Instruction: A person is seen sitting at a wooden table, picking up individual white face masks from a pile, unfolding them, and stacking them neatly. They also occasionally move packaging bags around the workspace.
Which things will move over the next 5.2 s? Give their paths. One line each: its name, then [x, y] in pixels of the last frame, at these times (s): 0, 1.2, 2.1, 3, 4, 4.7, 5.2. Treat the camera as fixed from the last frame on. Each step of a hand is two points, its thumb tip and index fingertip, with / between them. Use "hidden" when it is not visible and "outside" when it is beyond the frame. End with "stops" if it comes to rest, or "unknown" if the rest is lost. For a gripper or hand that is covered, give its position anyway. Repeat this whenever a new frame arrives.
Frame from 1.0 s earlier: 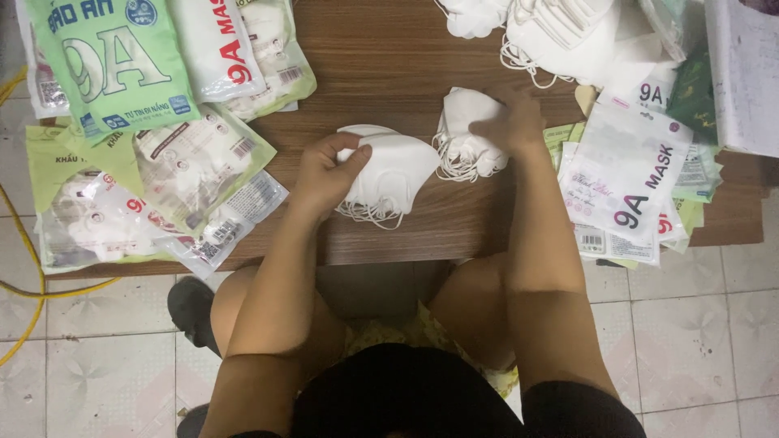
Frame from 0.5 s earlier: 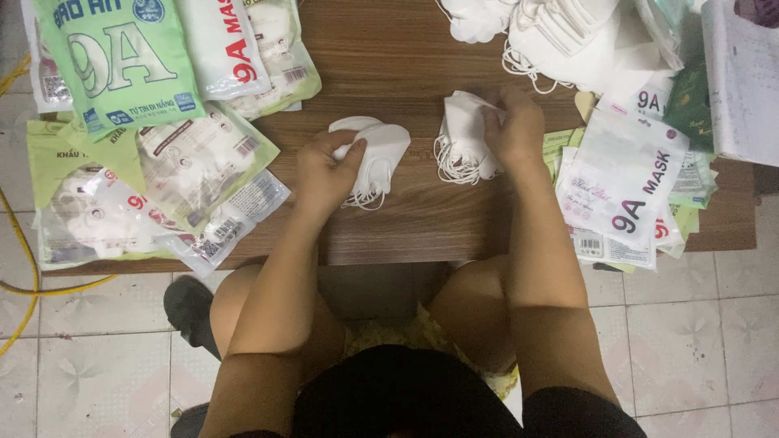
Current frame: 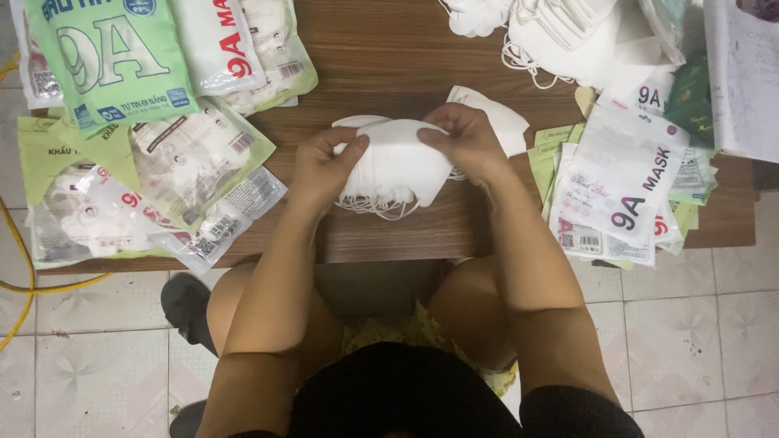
white folded face mask: [489, 119] [473, 125] [393, 155] hidden hidden hidden hidden
white folded face mask: hidden hidden hidden [473, 126] [473, 123] [445, 153] [411, 173]
left hand: [363, 136]/[364, 134] [357, 140]/[363, 140] [349, 142]/[371, 149] [352, 144]/[371, 135] [356, 149]/[375, 141] [365, 136]/[366, 131] [383, 143]/[389, 148]
right hand: [419, 131]/[425, 122] [470, 121]/[488, 93] [494, 110]/[494, 92] [484, 118]/[494, 99] [486, 118]/[493, 98] [446, 135]/[450, 108] [407, 145]/[410, 130]

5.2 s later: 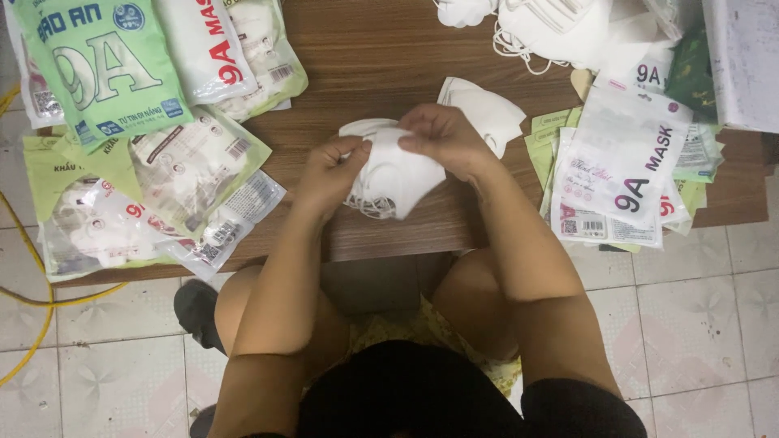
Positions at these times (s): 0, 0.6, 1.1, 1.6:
right hand: [397, 142]/[399, 127] [399, 141]/[402, 133] [390, 146]/[395, 137] [468, 118]/[479, 83]

